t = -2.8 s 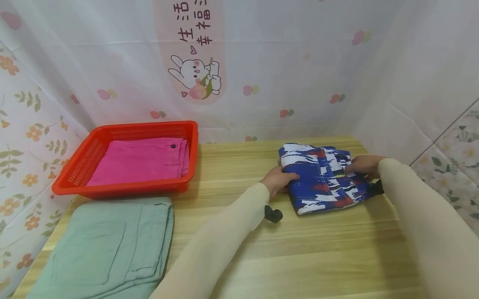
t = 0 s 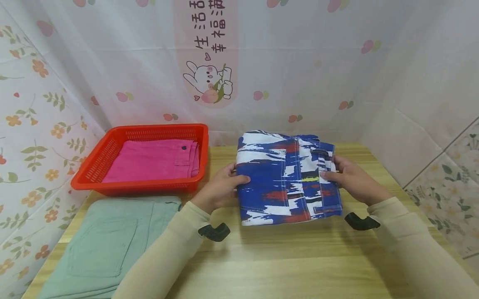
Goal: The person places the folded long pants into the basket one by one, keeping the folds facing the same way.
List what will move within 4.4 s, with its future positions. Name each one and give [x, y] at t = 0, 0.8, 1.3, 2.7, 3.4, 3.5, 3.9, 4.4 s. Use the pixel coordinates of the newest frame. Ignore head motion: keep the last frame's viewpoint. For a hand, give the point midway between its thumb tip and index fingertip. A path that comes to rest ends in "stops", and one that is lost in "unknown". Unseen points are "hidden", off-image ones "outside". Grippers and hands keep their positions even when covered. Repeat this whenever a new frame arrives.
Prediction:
folded blue, white and red patterned pants: [287, 177] [261, 177] [246, 175] [209, 172] [197, 166] [196, 165] [188, 160] [179, 154]
left hand: [252, 172] [226, 170] [206, 169] [169, 165] [157, 159] [155, 159] [147, 153] [138, 148]
right hand: [324, 164] [300, 166] [285, 164] [249, 157] [237, 152] [235, 151] [228, 147] [218, 142]

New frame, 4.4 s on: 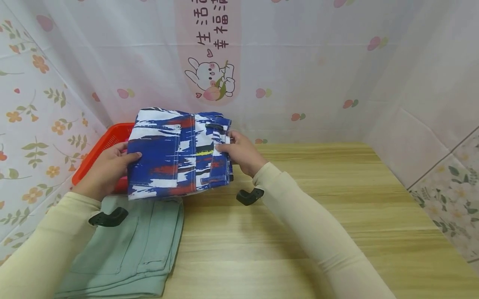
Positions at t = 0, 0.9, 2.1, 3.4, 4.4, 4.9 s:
folded blue, white and red patterned pants: [180, 153] [166, 142] [151, 142] [158, 153] stops
left hand: [139, 146] [128, 133] [117, 133] [138, 147] [149, 164] [150, 168]
right hand: [220, 140] [206, 133] [188, 137] [198, 137] [206, 149] [206, 149]

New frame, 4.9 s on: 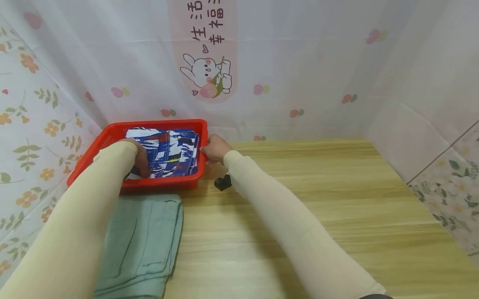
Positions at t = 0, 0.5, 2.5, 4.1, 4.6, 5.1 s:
left hand: [147, 169] [193, 147] unknown

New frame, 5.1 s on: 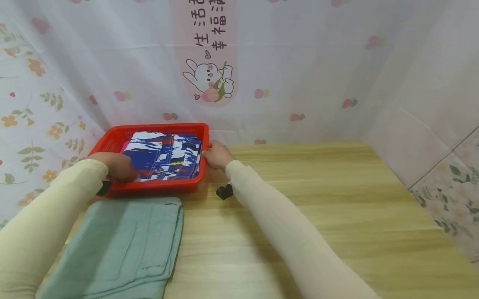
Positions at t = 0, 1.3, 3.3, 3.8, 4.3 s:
right hand: [206, 151] [209, 172] [169, 218] stops

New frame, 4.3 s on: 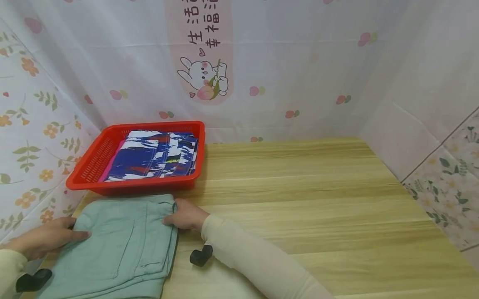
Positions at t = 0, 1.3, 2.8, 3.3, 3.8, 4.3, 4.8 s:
folded mint green pants: [115, 246] [109, 244] [115, 208] [122, 185] [128, 163] [131, 146] [135, 136]
left hand: [89, 229] [72, 225] [70, 191] [75, 171] [82, 146] [85, 130] [91, 122]
right hand: [166, 217] [163, 216] [169, 178] [175, 157] [181, 139] [182, 125] [183, 113]

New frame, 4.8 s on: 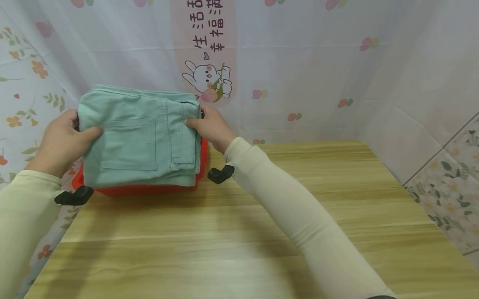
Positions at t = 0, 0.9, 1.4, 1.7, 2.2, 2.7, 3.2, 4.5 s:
folded mint green pants: [141, 137] [150, 140] [153, 145] [153, 148] [153, 150] [155, 152] [155, 151] hidden
left hand: [98, 123] [110, 125] [118, 130] [122, 134] [117, 138] [122, 149] [131, 173] unknown
right hand: [188, 115] [194, 118] [196, 127] [193, 131] [194, 133] [206, 138] [205, 149] [206, 149]

